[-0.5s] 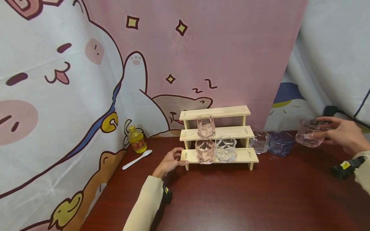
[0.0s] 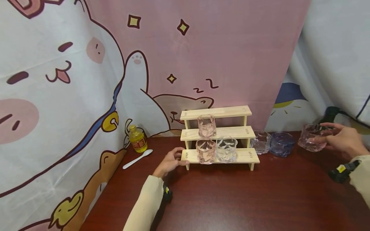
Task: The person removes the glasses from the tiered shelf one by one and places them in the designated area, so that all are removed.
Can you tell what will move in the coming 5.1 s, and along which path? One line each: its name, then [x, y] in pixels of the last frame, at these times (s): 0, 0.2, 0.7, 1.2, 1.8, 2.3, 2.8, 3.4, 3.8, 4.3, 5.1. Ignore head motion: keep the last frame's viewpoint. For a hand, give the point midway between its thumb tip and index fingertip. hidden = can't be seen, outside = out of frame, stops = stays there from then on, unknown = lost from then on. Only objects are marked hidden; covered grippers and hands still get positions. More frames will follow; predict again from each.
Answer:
pink faceted glass: [314, 138] [312, 140] [309, 143] [305, 144] stops
right hand: [326, 133] [325, 135] [321, 138] [317, 140] [314, 140] [314, 138] [315, 138] [313, 127] [291, 121] [257, 118] [218, 121]

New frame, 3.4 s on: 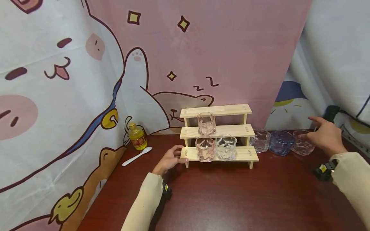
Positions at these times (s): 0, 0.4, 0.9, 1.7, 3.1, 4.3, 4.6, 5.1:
pink faceted glass: [206, 124] [206, 124] [206, 124] [206, 124] [206, 124] [210, 119] [215, 120] [229, 120]
right hand: [313, 126] [291, 119] [257, 116] [218, 119] [210, 120] [213, 115] [219, 114] [231, 113]

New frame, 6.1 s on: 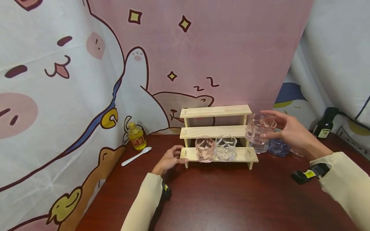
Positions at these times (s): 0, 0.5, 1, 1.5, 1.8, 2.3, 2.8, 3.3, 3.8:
pink faceted glass: [260, 129] [272, 137] [275, 146] [275, 152] [273, 154] [270, 158] stops
right hand: [263, 123] [276, 131] [279, 141] [279, 148] [278, 150] [275, 154] [273, 156] stops

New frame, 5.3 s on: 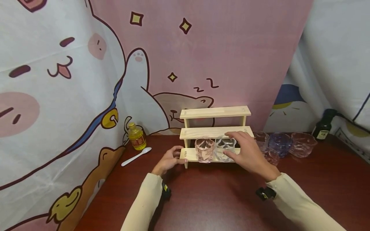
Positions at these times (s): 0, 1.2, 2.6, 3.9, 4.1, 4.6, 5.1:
clear faceted glass: [225, 149] [225, 149] [231, 147] [270, 145] [278, 146] [298, 148] [299, 156]
right hand: [229, 143] [228, 143] [235, 141] [274, 139] [283, 138] [305, 142] [307, 149]

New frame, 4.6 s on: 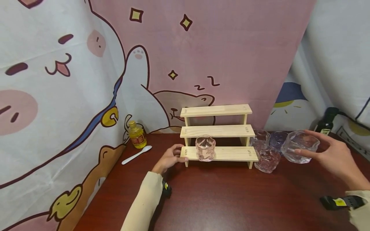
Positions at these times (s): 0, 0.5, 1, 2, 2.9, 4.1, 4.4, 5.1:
clear faceted glass: [299, 147] [300, 155] [294, 160] [292, 161] stops
right hand: [306, 141] [309, 148] [301, 154] [299, 155] [261, 138] [210, 144] [207, 144] [206, 143]

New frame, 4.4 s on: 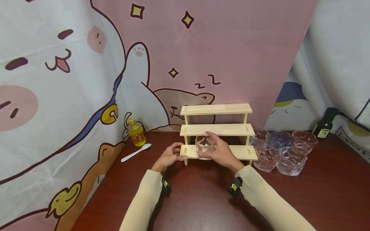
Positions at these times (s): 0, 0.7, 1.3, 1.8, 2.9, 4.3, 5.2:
pink faceted glass: [205, 147] [205, 147] [205, 147] [211, 146] [241, 147] [297, 145] [331, 150]
right hand: [206, 143] [206, 141] [207, 141] [211, 141] [242, 141] [298, 138] [339, 138]

